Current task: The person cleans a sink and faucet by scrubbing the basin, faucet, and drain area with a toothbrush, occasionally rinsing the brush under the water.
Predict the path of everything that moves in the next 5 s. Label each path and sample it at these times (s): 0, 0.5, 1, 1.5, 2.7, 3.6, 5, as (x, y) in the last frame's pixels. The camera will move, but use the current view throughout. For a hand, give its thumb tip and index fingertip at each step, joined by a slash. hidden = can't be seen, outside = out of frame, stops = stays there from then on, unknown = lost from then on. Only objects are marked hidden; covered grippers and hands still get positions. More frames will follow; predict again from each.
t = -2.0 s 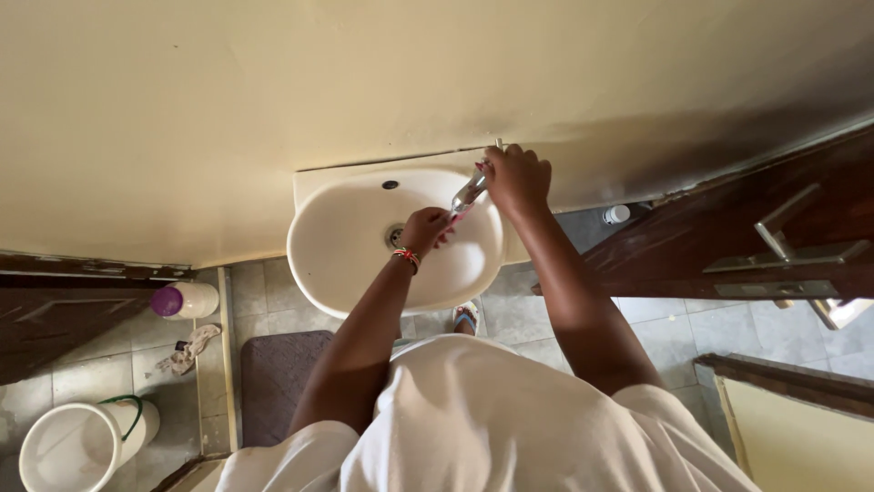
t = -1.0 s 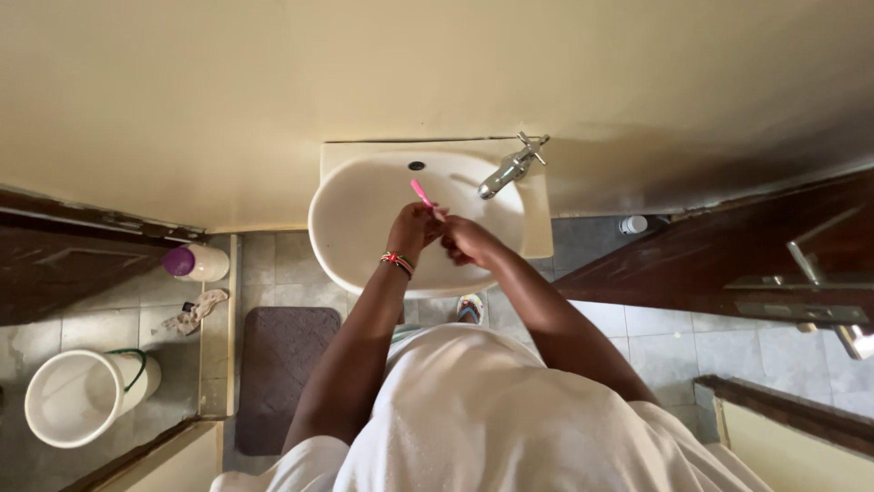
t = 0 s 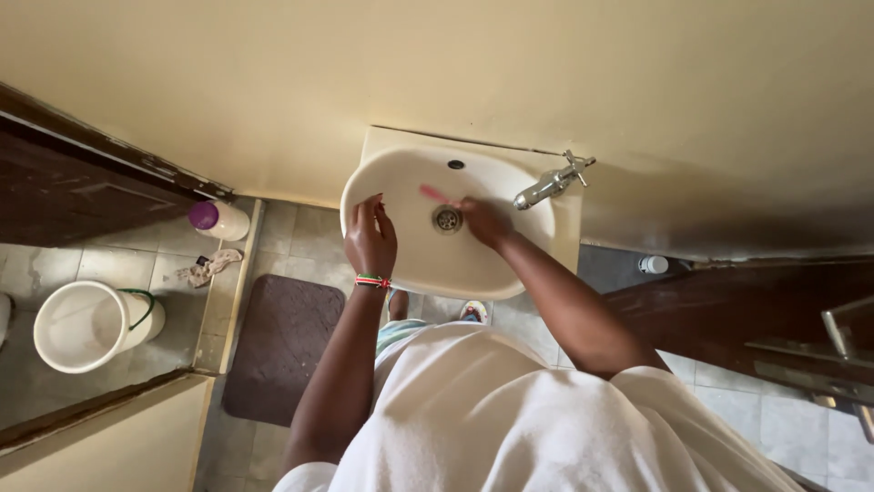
pink toothbrush: (449, 201) (444, 180) (439, 177) (435, 213) (445, 250) (430, 227) (412, 199)
left hand: (378, 208)/(381, 196) (374, 201)/(374, 188) (366, 205)/(364, 190) (350, 206)/(337, 193) (367, 200)/(357, 185) (343, 203)/(334, 190) (400, 238)/(398, 216)
right hand: (459, 201)/(462, 207) (452, 191)/(450, 191) (450, 190)/(454, 193) (447, 231)/(461, 240) (463, 240)/(477, 245) (445, 237)/(449, 243) (419, 225)/(412, 222)

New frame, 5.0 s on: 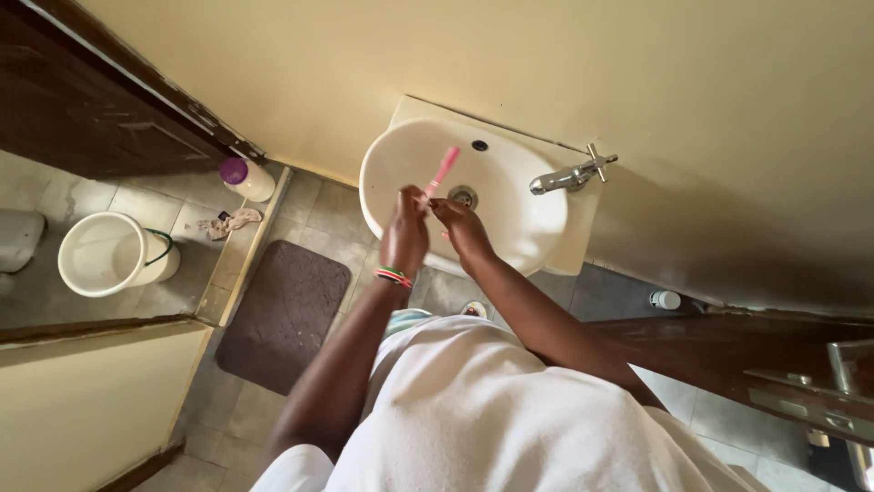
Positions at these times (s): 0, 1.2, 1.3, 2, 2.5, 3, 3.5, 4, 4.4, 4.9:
pink toothbrush: (437, 179) (389, 185) (403, 161) (418, 151) (432, 155) (438, 160) (425, 149) (413, 154) (397, 176) (393, 220)
left hand: (420, 213)/(421, 191) (389, 172)/(386, 178) (392, 179)/(390, 186) (400, 161)/(398, 166) (409, 163)/(413, 169) (424, 151)/(428, 157) (406, 163)/(401, 151) (402, 164)/(387, 155) (385, 173)/(381, 171) (366, 212)/(378, 211)
right hand: (440, 207)/(433, 204) (435, 220)/(434, 205) (436, 223)/(435, 208) (436, 228)/(434, 218) (437, 230)/(434, 220) (436, 230)/(433, 220) (435, 229)/(433, 221) (441, 229)/(439, 218) (446, 228)/(443, 217) (452, 229)/(448, 214)

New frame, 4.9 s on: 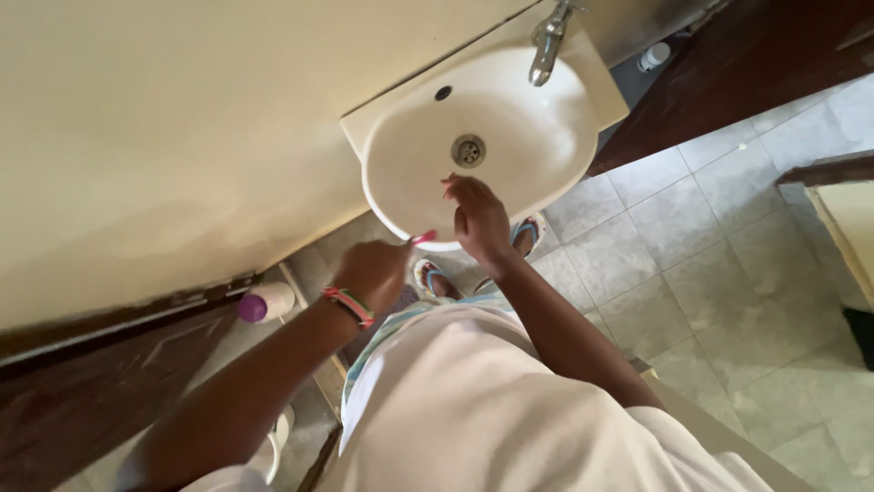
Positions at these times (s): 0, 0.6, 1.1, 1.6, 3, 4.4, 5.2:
pink toothbrush: (414, 241) (384, 211) (357, 235) (442, 231) (404, 188) (443, 192) (476, 193)
left hand: (387, 258)/(395, 245) (391, 234)/(385, 238) (340, 262)/(347, 227) (434, 245)/(432, 239) (388, 200)/(386, 199) (441, 212)/(442, 220) (466, 234)/(476, 227)
right hand: (468, 205)/(453, 196) (482, 204)/(466, 189) (488, 205)/(475, 186) (522, 198)/(516, 179) (517, 212)/(518, 190) (544, 211)/(551, 192) (473, 229)/(468, 232)

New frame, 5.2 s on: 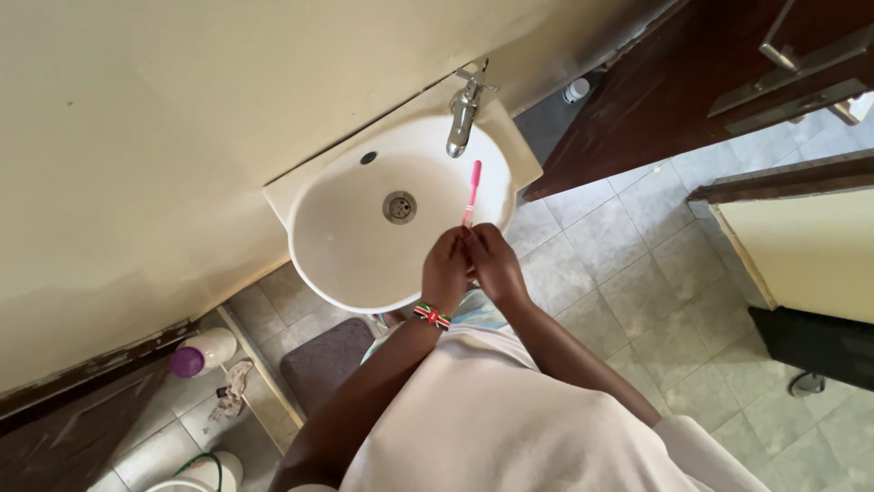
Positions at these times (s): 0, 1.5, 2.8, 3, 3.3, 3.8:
pink toothbrush: (471, 202) (504, 202) (496, 114) (499, 110) (504, 118) (500, 126)
left hand: (462, 241)/(470, 234) (395, 223)/(391, 213) (448, 205)/(441, 198) stops
right hand: (470, 235)/(464, 239) (532, 179)/(545, 178) (523, 123)/(522, 122) (530, 120)/(517, 123) (530, 129)/(543, 131) (525, 134)/(525, 136)

